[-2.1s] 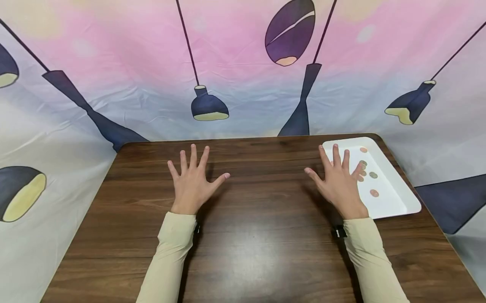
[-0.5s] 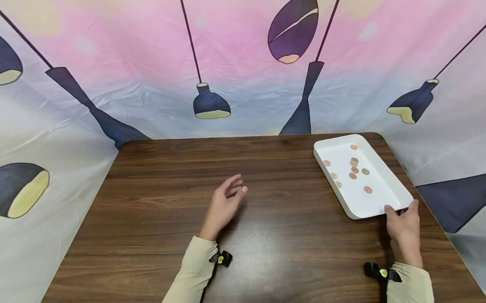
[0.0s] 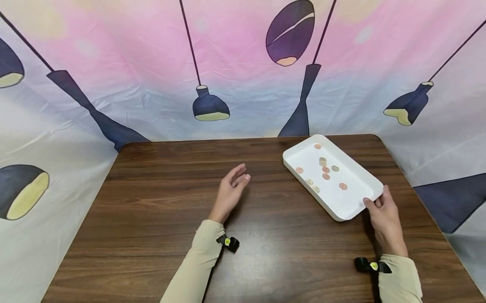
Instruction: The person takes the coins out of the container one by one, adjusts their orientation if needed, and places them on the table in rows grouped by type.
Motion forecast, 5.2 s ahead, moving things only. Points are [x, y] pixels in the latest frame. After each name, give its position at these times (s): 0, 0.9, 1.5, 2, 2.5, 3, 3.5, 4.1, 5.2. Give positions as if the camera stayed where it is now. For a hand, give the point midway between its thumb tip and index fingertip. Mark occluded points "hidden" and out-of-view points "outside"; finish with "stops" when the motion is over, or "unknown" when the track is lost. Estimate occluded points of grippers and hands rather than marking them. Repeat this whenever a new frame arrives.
white plastic tray: [332, 176] [298, 180] [289, 181] [289, 180] [283, 175] [272, 170] [260, 165] [259, 162] [255, 160]
copper coin: [299, 170] [270, 185] [263, 189] [263, 189] [259, 187] [251, 186] [240, 183] [238, 181] [236, 178]
gold coin: [323, 163] [288, 169] [279, 170] [279, 171] [272, 168] [260, 164] [246, 161] [245, 159] [243, 156]
copper coin: [326, 169] [293, 174] [285, 175] [285, 175] [278, 171] [266, 167] [253, 163] [252, 161] [249, 158]
left hand: [240, 171] [243, 167] [237, 174] [237, 175] [232, 176] [222, 178] [210, 179] [208, 177] [207, 173]
right hand: [371, 190] [338, 180] [329, 173] [330, 188] [322, 179] [309, 169] [295, 161] [292, 167] [290, 163]

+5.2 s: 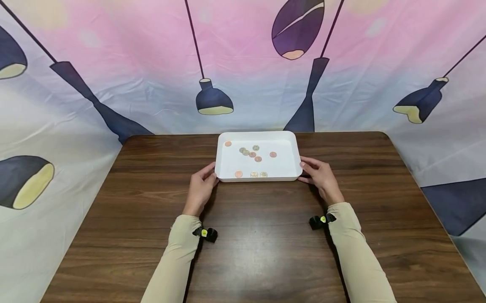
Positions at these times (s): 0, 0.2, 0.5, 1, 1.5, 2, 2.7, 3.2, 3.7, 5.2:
copper coin: [238, 174] [239, 174] [238, 171] [239, 169] [239, 170] [239, 170] [244, 160] [245, 160] [244, 159] [236, 155]
left hand: [209, 168] [210, 168] [210, 165] [210, 163] [223, 155] [234, 167] [239, 160] [239, 160] [240, 160] [232, 156]

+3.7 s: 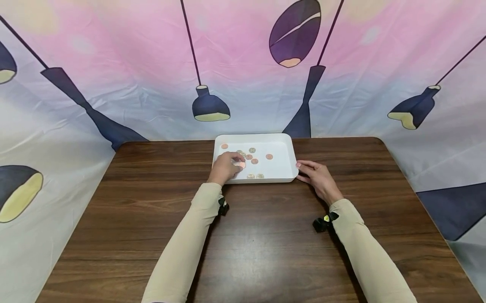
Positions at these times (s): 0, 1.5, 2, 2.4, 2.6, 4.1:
copper coin: [241, 165] [233, 161] [219, 171] [214, 179] [210, 184] [206, 193]
left hand: [237, 166] [229, 162] [215, 173] [211, 181] [207, 186] [202, 194]

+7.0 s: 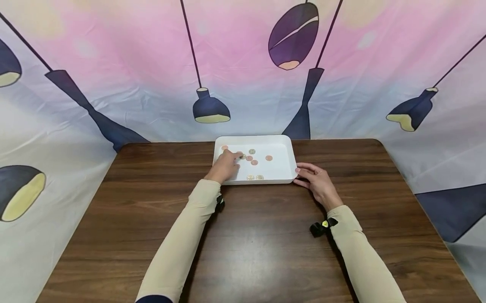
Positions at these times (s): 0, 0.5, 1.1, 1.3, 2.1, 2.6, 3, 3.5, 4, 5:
gold coin: [243, 157] [242, 168] [242, 168] [242, 168] [240, 167] [240, 165] [231, 170] [212, 190] [202, 208] [202, 212]
left hand: [234, 159] [232, 168] [237, 167] [236, 168] [235, 168] [236, 166] [227, 173] [207, 195] [197, 211] [197, 214]

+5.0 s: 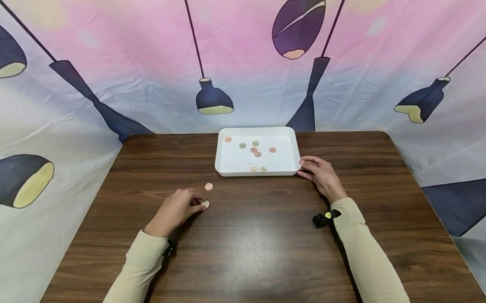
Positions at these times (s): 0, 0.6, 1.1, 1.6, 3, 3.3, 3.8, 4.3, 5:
copper coin: [254, 150] [254, 150] [254, 150] [254, 150] [251, 154] [251, 155] [250, 157] [247, 158] [246, 159]
left hand: [200, 206] [201, 205] [203, 202] [227, 170] [245, 155] [246, 156] [245, 155] [242, 159] [241, 158]

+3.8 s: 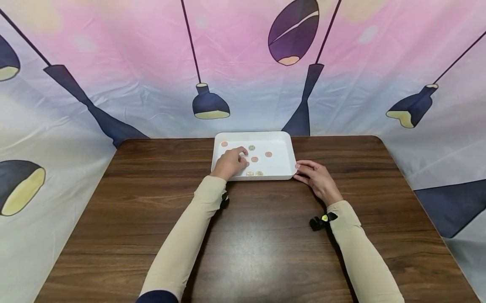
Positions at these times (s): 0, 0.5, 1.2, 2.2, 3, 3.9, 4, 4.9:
copper coin: [246, 161] [243, 162] [242, 163] [222, 182] [227, 191] stops
left hand: [241, 160] [238, 163] [237, 163] [217, 186] [222, 193] [222, 191] [222, 190] [240, 165]

